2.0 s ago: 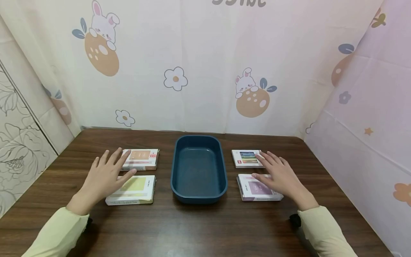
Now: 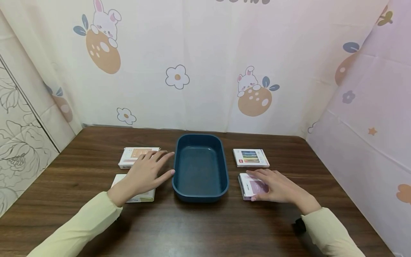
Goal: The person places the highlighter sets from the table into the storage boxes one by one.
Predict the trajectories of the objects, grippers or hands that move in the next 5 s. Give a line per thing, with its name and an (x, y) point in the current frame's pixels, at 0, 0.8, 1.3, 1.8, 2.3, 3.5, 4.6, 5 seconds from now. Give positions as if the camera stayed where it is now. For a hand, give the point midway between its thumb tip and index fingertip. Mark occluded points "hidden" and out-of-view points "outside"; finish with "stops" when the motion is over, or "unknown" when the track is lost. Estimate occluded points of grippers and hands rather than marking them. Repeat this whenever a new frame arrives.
white highlighter box with purple label: (260, 186) (259, 186) (259, 186) (258, 179) (255, 165) (228, 148) (205, 145) (203, 147)
right hand: (256, 186) (257, 188) (257, 188) (255, 181) (251, 167) (224, 149) (200, 146) (197, 148)

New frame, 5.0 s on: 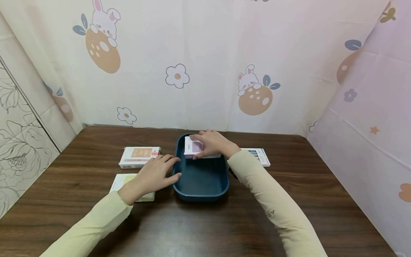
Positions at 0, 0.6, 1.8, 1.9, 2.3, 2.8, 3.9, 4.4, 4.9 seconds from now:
white highlighter box with purple label: (203, 146) (201, 153) stops
right hand: (197, 148) (196, 154) (196, 156) (196, 155) (198, 153) (206, 150) (238, 148) (247, 154) (250, 157)

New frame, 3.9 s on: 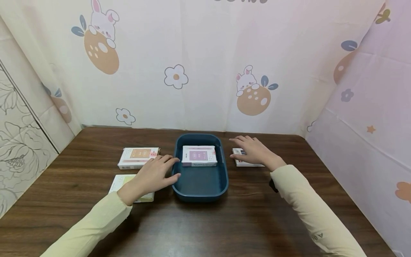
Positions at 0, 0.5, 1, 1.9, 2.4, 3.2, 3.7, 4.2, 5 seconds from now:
white highlighter box with multicolor pens: (249, 158) (249, 158) (250, 157) (250, 158) (250, 157) (251, 152) (247, 148) (240, 145) (220, 148)
right hand: (237, 148) (246, 154) (249, 157) (248, 157) (248, 157) (248, 152) (244, 148) (237, 147) (217, 150)

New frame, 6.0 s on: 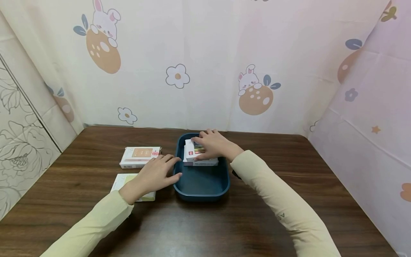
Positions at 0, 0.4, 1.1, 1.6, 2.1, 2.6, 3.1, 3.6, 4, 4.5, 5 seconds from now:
left hand: (186, 168) (186, 168) (186, 168) (186, 167) (185, 167) (185, 167) (186, 168) (186, 168) (186, 167) (178, 166) (162, 175)
right hand: (198, 150) (197, 153) (197, 152) (198, 150) (204, 146) (216, 152) (225, 159) (226, 165) stops

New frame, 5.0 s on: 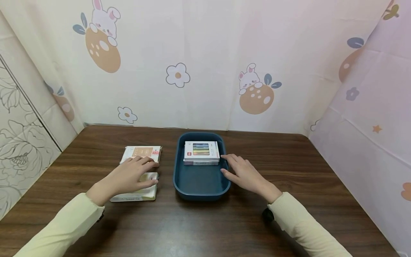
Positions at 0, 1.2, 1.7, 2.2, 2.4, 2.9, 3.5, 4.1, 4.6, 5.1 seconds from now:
white highlighter box with yellow label: (135, 188) (136, 186) (135, 183) (142, 173) (148, 168) (169, 165) (191, 162) (200, 168) (201, 172) (201, 175)
left hand: (163, 175) (155, 188) (156, 183) (164, 172) (170, 168) (191, 166) (213, 164) (221, 169) (221, 175) (221, 177)

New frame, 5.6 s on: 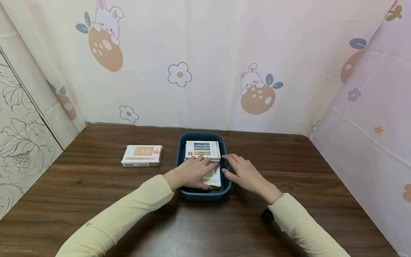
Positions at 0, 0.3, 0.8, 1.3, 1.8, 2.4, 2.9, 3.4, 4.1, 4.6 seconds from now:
left hand: (222, 177) (222, 177) (222, 175) (217, 166) (202, 157) (181, 150) (164, 151) (159, 155) stops

